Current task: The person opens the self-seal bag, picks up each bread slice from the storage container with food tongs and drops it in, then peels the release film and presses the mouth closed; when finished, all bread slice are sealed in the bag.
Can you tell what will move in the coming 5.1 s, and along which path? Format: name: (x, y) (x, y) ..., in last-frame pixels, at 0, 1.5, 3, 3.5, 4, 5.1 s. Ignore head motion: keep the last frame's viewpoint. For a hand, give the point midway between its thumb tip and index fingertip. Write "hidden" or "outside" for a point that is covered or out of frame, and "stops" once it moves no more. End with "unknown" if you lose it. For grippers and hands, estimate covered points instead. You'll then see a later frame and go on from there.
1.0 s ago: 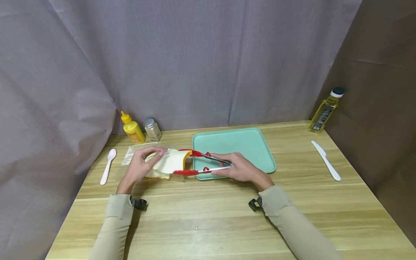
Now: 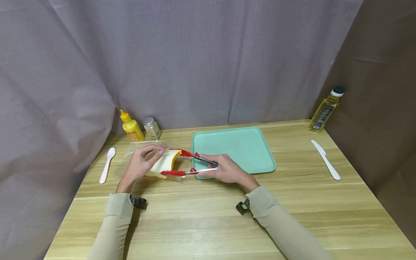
red-tipped metal food tongs: (190, 163) (181, 162) (188, 165) (192, 165) (195, 165) (233, 152)
white bread slice: (164, 160) (160, 156) (153, 158) stops
right hand: (206, 165) (194, 163) (203, 166) (207, 169) (210, 167) (249, 155)

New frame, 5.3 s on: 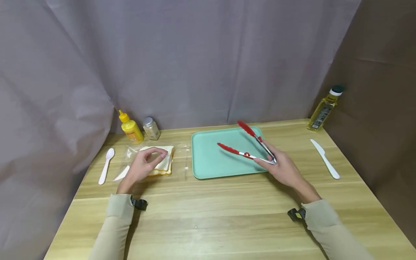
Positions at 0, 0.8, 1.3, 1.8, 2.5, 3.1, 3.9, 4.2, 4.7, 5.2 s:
red-tipped metal food tongs: (250, 146) (292, 147) (290, 148) (291, 148) (291, 152) stops
left hand: (174, 154) (174, 154) (175, 152) (176, 152) (188, 138) (190, 140) (189, 143) stops
right hand: (265, 149) (303, 149) (301, 155) (302, 153) (228, 138) (192, 140) (192, 143) stops

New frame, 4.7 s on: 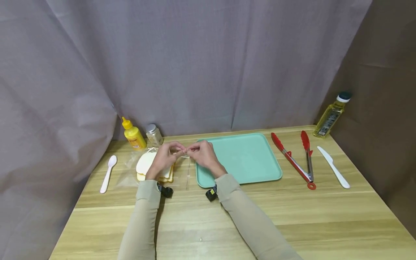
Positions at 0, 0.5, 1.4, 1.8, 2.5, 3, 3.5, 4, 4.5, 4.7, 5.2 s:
thin clear release film strip: (188, 169) (188, 169) (188, 168) (189, 168) (189, 167) (189, 168) (190, 162) (196, 167) (200, 174) (203, 178) (213, 186)
right hand: (194, 151) (194, 150) (196, 149) (195, 150) (194, 151) (197, 152) (202, 153) (215, 157) (222, 164) (227, 169) (239, 179)

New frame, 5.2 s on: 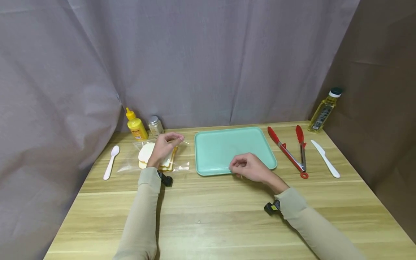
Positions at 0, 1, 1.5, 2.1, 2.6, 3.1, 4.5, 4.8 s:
white bread slice: (155, 154) (155, 154) (155, 153) (168, 151) (195, 141) (233, 155) (225, 154) (228, 158)
white bread slice: (158, 165) (158, 165) (161, 165) (176, 144) (198, 130) (233, 139) stops
clear self-seal plastic bag: (158, 156) (158, 156) (158, 154) (168, 146) (195, 134) (229, 143) stops
thin clear release film strip: (211, 172) (227, 174) (230, 179) stops
left hand: (191, 139) (193, 140) (188, 130) (170, 115) (178, 102) (200, 109) (206, 116) (207, 118)
right hand: (237, 168) (259, 173) (211, 176) (190, 153) (223, 131) (259, 118) (270, 117) (273, 118)

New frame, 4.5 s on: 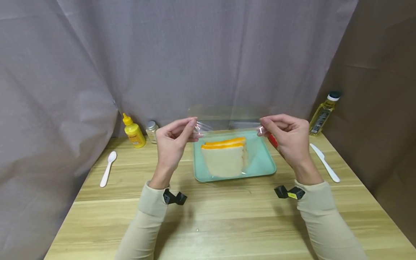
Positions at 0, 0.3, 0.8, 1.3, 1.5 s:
white bread slice: (223, 160) (226, 164) (233, 163) stops
white bread slice: (227, 143) (229, 144) (235, 142) stops
clear self-seal plastic bag: (226, 148) (228, 150) (233, 148) stops
right hand: (268, 122) (271, 123) (277, 117) stops

